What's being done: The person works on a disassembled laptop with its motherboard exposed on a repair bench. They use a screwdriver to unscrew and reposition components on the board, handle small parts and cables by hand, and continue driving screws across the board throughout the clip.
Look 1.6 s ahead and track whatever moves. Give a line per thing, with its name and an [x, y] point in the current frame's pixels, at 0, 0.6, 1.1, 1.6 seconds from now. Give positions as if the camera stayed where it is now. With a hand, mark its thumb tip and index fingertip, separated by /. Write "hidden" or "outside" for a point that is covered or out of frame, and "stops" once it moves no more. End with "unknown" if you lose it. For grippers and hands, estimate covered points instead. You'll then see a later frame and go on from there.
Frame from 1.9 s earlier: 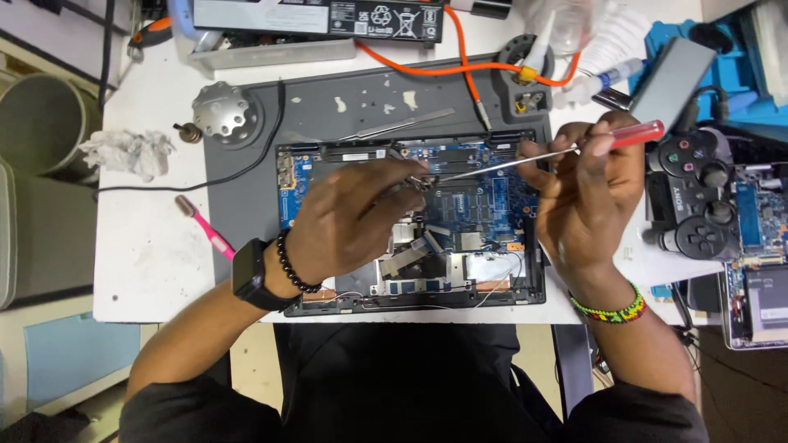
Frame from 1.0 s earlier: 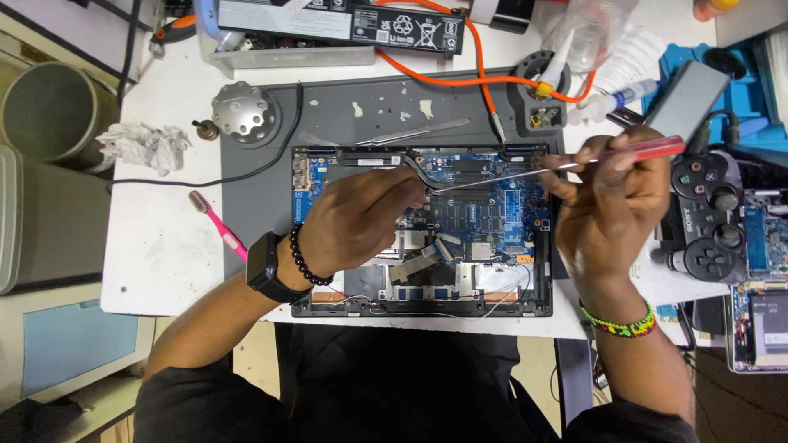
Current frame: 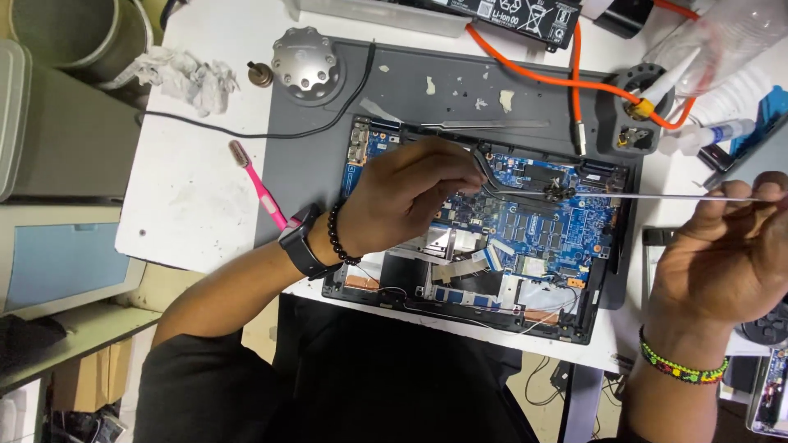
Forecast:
long red-handled screwdriver: [683, 198] [673, 206] [670, 209] [654, 223]
magnet with a cluster of screws: [560, 190] [537, 196] [532, 194] [514, 176]
left hand: [467, 186]/[479, 180] [461, 179]/[474, 179] [459, 172]/[473, 175] [463, 166]/[464, 158]
right hand: [781, 209]/[775, 194] [777, 231]/[768, 208] [777, 239]/[770, 212] [771, 265]/[759, 245]

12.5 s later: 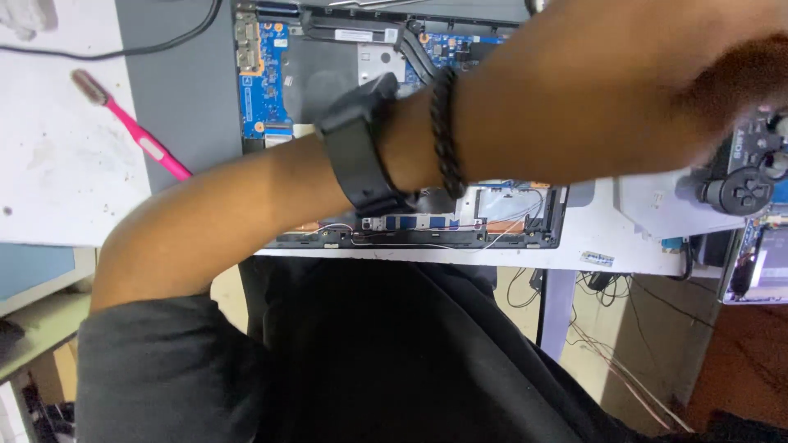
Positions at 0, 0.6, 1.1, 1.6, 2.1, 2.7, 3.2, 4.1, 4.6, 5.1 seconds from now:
long red-handled screwdriver: hidden hidden hidden [664, 61] [615, 86] [625, 102] [638, 112] [647, 123] [643, 128] [645, 148]
magnet with a cluster of screws: hidden hidden hidden [473, 87] [470, 114] [490, 127] [494, 131] [495, 133] [496, 129] [485, 118]

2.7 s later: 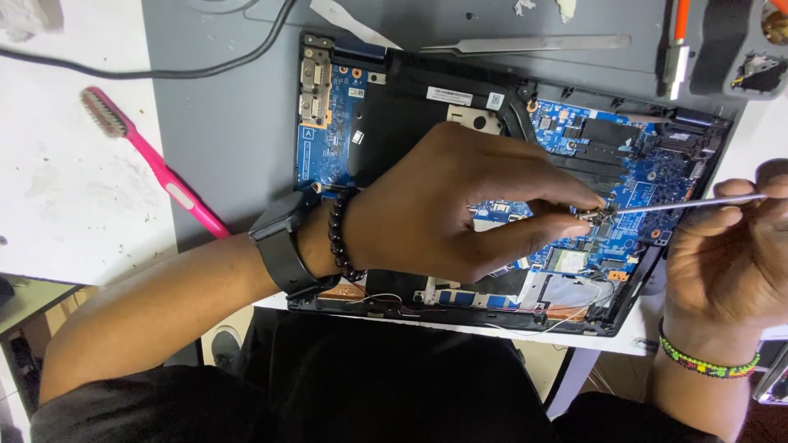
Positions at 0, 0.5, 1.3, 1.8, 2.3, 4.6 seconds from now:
long red-handled screwdriver: [754, 198] [760, 208] [761, 217] [758, 225] [750, 245] [748, 243]
magnet with a cluster of screws: [598, 215] [599, 216] [593, 210] [597, 208] [584, 188] [578, 204]
left hand: [573, 230]/[600, 205] [570, 226]/[594, 207] [564, 204]/[593, 190] [555, 217]/[577, 203] [559, 197]/[560, 182] [553, 199]/[566, 192]
right hand: [764, 210]/[780, 191] [773, 221]/[785, 195] [783, 226]/outside [785, 232]/[787, 215] [754, 303]/[779, 251] [785, 268]/[783, 255]

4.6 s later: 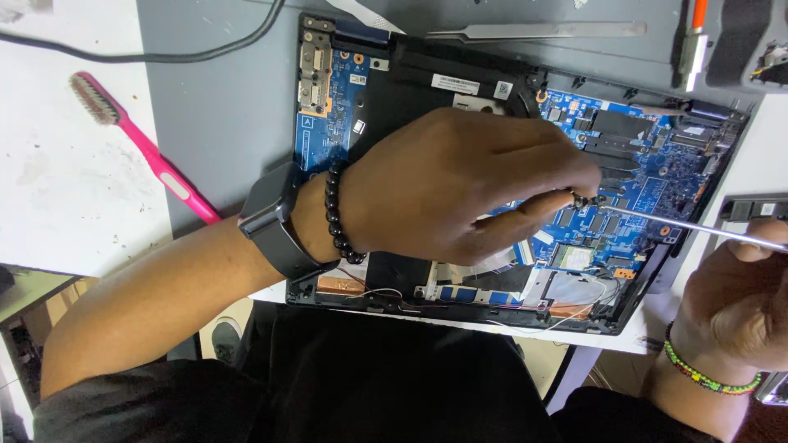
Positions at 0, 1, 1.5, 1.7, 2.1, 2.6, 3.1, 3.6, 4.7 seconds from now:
long red-handled screwdriver: [761, 242] [748, 247] [718, 251] [721, 251] [759, 246] [755, 239] [767, 239] [782, 238] [776, 242]
magnet with a cluster of screws: [587, 201] [559, 224] [553, 232] [558, 230] [583, 217] [591, 224] [605, 216] [606, 206] [591, 178]
left hand: [566, 195]/[581, 188] [501, 199]/[528, 214] [489, 190]/[509, 222] [486, 190]/[518, 219] [570, 210]/[578, 214] [549, 174]/[578, 216] [580, 213]/[581, 215] [575, 213]/[602, 209] [568, 176]/[583, 174]
right hand: outside [774, 262]/[779, 237] [764, 257]/outside [772, 265]/[786, 245] outside outside outside outside outside

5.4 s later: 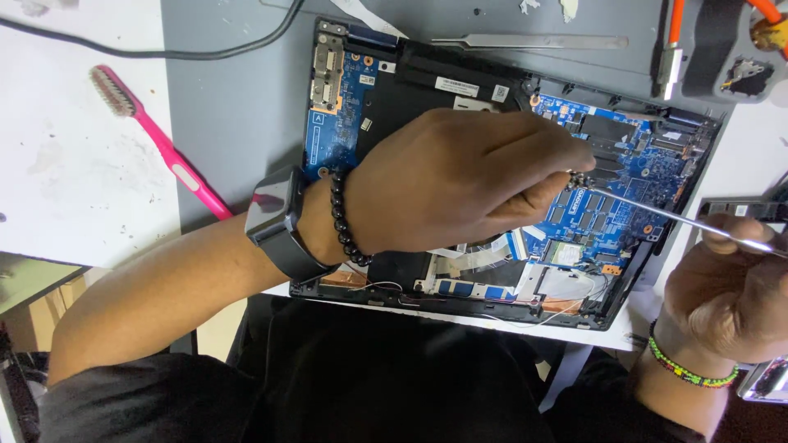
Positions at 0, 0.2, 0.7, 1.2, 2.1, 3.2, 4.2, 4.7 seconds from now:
long red-handled screwdriver: [749, 242] [752, 240] [735, 243] [726, 239] [741, 222] [704, 199] [743, 199] [764, 198]
magnet with a cluster of screws: [580, 181] [587, 185] [579, 194] [566, 201] [574, 176] [576, 169] [612, 153] [635, 149]
left hand: [539, 168]/[562, 174] [555, 182]/[580, 174] [540, 187]/[556, 188] [527, 188]/[536, 202] [567, 80]/[587, 82] [469, 103]/[452, 126] [521, 220]/[502, 140] [558, 193]/[571, 156]
right hand: [772, 277]/outside [780, 274]/outside [775, 277]/outside [776, 259]/outside outside [762, 221]/[759, 215] outside outside

